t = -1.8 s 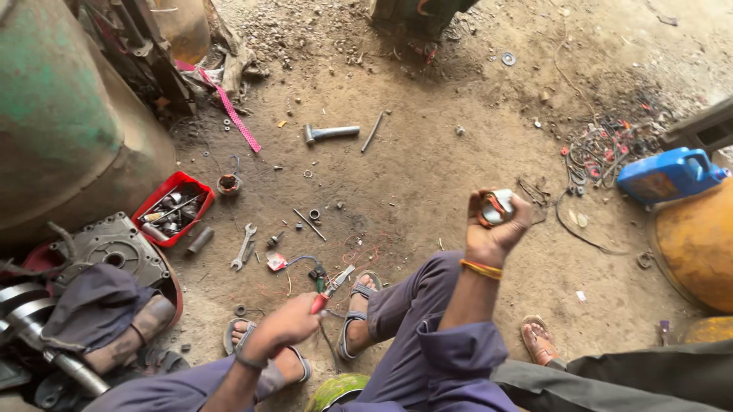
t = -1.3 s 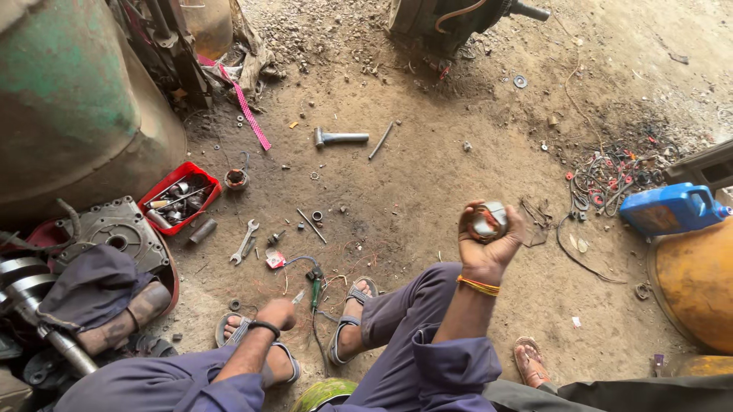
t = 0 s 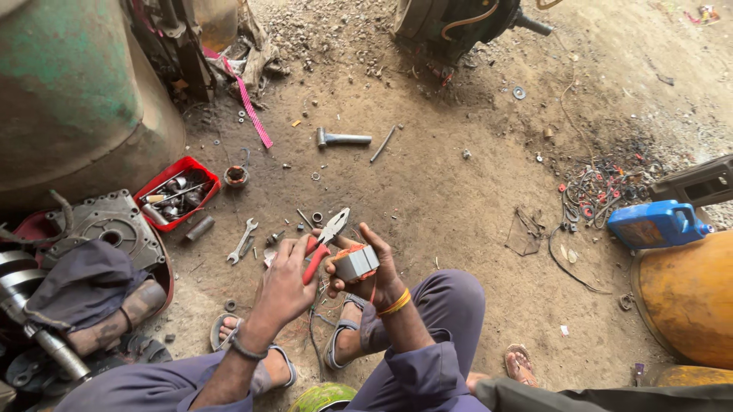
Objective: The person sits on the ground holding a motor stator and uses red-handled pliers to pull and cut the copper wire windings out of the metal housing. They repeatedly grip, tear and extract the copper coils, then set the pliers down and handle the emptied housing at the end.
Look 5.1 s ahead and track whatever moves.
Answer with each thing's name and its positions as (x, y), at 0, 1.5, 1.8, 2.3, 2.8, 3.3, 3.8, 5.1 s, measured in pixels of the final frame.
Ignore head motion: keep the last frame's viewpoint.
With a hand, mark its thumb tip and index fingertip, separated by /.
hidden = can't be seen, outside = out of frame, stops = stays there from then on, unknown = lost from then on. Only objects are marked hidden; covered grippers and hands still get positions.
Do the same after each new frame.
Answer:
red-handled pliers: (320, 244) (303, 271) (307, 269) (296, 261) (348, 294) (351, 289) (354, 291) (316, 317)
motor stator with copper windings: (355, 263) (329, 287) (335, 276) (378, 236) (399, 233) (391, 235) (382, 235) (473, 221)
left hand: (317, 276)/(309, 234) (295, 255)/(299, 274) (304, 263)/(306, 289) (311, 278)/(304, 290) (358, 310)/(351, 312) (361, 307)/(346, 312) (366, 309)/(349, 288) (321, 330)/(314, 334)
right hand: (367, 222)/(317, 232) (328, 252)/(302, 257) (337, 241)/(312, 257) (402, 209)/(364, 213) (423, 211)/(398, 210) (413, 214)/(393, 214) (406, 217)/(389, 219) (481, 237)/(500, 204)

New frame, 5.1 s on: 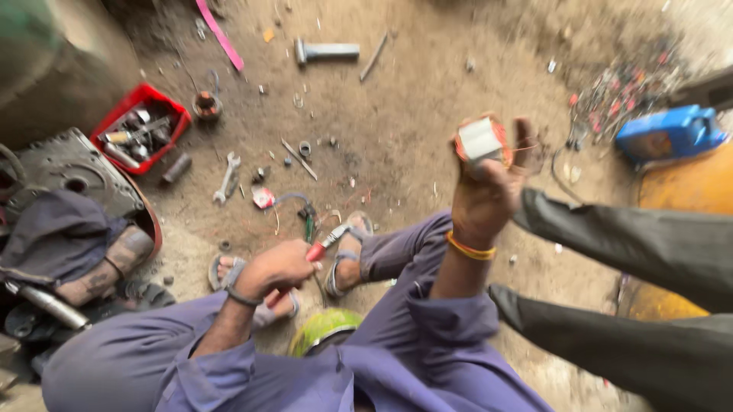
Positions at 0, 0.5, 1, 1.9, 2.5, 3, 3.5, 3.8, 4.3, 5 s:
red-handled pliers: (312, 254) (347, 233) (345, 238) (333, 260) (331, 262) (345, 245) (358, 305) (313, 264) (362, 242) (337, 243)
motor stator with copper windings: (481, 144) (391, 169) (384, 172) (383, 187) (376, 185) (381, 172) (482, 140) (488, 153) (443, 154) (458, 152)
left hand: (318, 267)/(312, 270) (357, 247)/(355, 243) (355, 250)/(350, 251) (344, 272)/(347, 272) (343, 270)/(343, 273) (358, 255)/(350, 266) (361, 311)/(361, 298) (329, 273)/(327, 275) (372, 258)/(369, 262) (346, 256)/(350, 244)
right hand: (491, 164)/(515, 122) (419, 140)/(386, 145) (403, 155)/(386, 152) (370, 202)/(369, 185) (369, 195)/(367, 177) (392, 160)/(386, 147) (502, 124)/(486, 124) (518, 144)/(497, 131) (451, 150)/(455, 126) (471, 140)/(469, 129)

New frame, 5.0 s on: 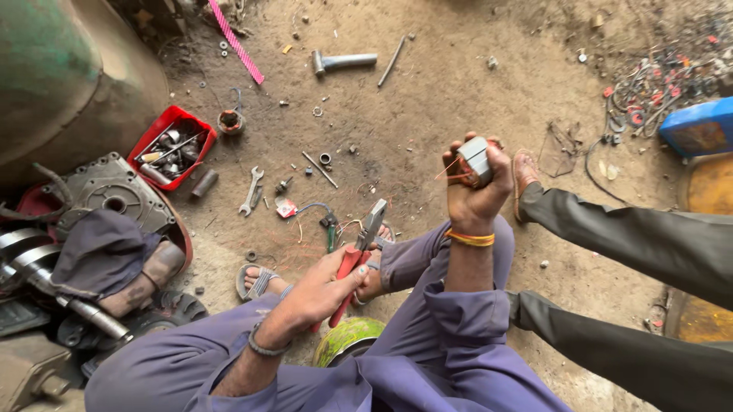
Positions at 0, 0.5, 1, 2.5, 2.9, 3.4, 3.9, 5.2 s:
red-handled pliers: (355, 256) (352, 246) (362, 257) (322, 283) (317, 287) (317, 292) (323, 289) (339, 246)
motor stator with copper windings: (475, 161) (435, 172) (414, 182) (501, 160) (498, 147) (503, 131) (463, 145) (444, 156)
left hand: (363, 270)/(368, 257) (362, 262)/(364, 234) (374, 271)/(373, 239) (335, 290)/(330, 284) (315, 296)/(310, 294) (317, 296)/(311, 294) (336, 294)/(333, 286) (359, 255)/(357, 244)
right hand: (488, 150)/(486, 137) (438, 168)/(434, 145) (421, 177)/(411, 155) (540, 148)/(524, 136) (524, 139)/(497, 126) (538, 161)/(488, 125) (498, 145)/(476, 126) (461, 151)/(456, 135)

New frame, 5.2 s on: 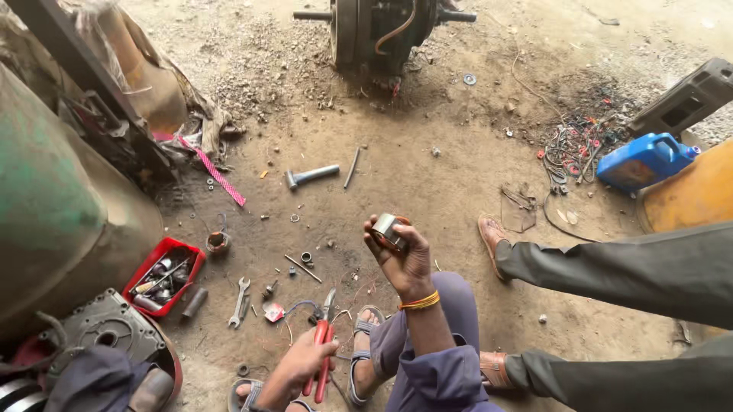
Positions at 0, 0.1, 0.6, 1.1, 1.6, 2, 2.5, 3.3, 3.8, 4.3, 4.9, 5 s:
red-handled pliers: (323, 336) (322, 338) (327, 318) (342, 325) (340, 323) (342, 325) (359, 393) (343, 335) (350, 315) (345, 319) (351, 372) (340, 342)
motor stator with copper windings: (391, 232) (389, 233) (391, 231) (371, 240) (358, 257) (360, 254) (445, 223) (413, 232) (368, 251) (360, 259) (437, 230) (411, 235)
left hand: (342, 341)/(341, 331) (337, 346)/(333, 328) (333, 356)/(338, 342) (343, 362)/(359, 331) (343, 357)/(354, 326) (358, 346)/(346, 340) outside/(366, 379) (348, 359)/(352, 328) (357, 333)/(354, 305) (355, 334)/(352, 316) (361, 387)/(358, 364) (353, 365)/(347, 340)
right hand: (401, 225)/(395, 214) (399, 223)/(393, 213) (421, 209)/(382, 214) (407, 224)/(365, 225) (355, 256)/(352, 235) (370, 246)/(356, 225) (446, 219)/(426, 211) (431, 222)/(407, 206) (365, 254)/(358, 226) (351, 263)/(349, 226) (456, 216)/(436, 210) (429, 222)/(404, 214)

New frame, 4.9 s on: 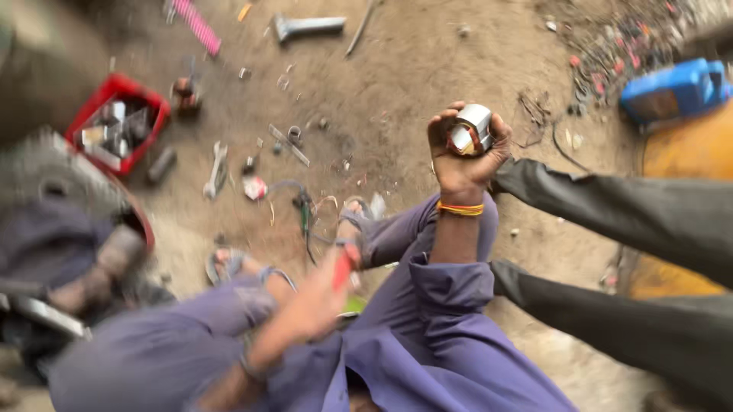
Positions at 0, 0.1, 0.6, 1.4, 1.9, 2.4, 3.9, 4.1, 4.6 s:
red-handled pliers: (342, 265) (334, 235) (351, 210) (338, 226) (331, 224) (331, 227) (341, 236) (341, 239) (335, 235)
motor stator with copper windings: (470, 130) (442, 132) (394, 139) (379, 148) (377, 148) (355, 162) (409, 169) (410, 168) (401, 170)
left hand: (353, 282)/(350, 259) (347, 261)/(341, 234) (359, 230)/(344, 202) (346, 247)/(334, 198) (341, 244)/(322, 199) (339, 243)/(321, 199) (337, 265)/(342, 229) (337, 270)/(343, 227) (336, 270)/(343, 248)
right hand: (499, 118)/(476, 105) (468, 120)/(440, 103) (416, 116)/(374, 117) (401, 134)/(370, 108) (404, 127)/(359, 122) (358, 157)/(347, 127) (409, 130)/(385, 173) (410, 130)/(384, 172) (403, 124)/(373, 169)

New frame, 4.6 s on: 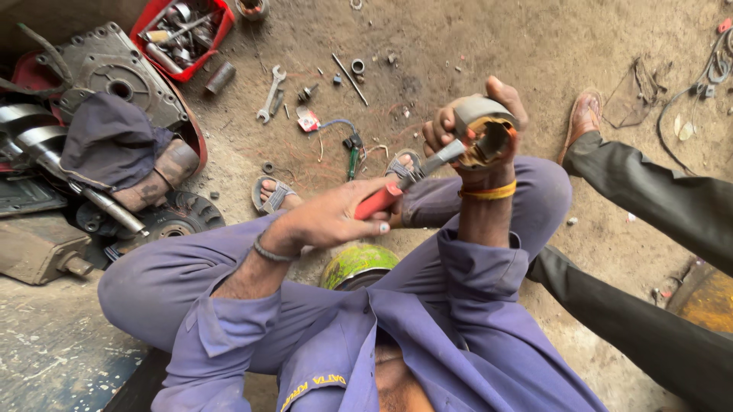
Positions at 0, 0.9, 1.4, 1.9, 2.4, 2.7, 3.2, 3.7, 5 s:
red-handled pliers: (392, 192) (395, 195) (392, 207) (396, 206) (399, 174) (394, 167) (387, 163) (415, 199) (411, 191)
motor stator with copper windings: (483, 133) (472, 124) (482, 143) (480, 148) (454, 125) (455, 125) (452, 126) (472, 118) (472, 105)
left hand: (386, 230)/(397, 208) (398, 224)/(416, 217) (393, 234)/(410, 230) (402, 226)/(411, 224) (399, 190)/(393, 162) (396, 176)/(386, 149) (385, 175)/(381, 139) (410, 222)/(420, 200) (403, 220)/(420, 192)
right hand: (500, 76)/(451, 126) (517, 106)/(493, 104) (501, 141)/(483, 141) (492, 136)/(480, 139) (488, 72)/(471, 91) (490, 68)/(469, 89) (478, 93)/(431, 97) (502, 105)/(476, 86) (494, 79)/(464, 79)

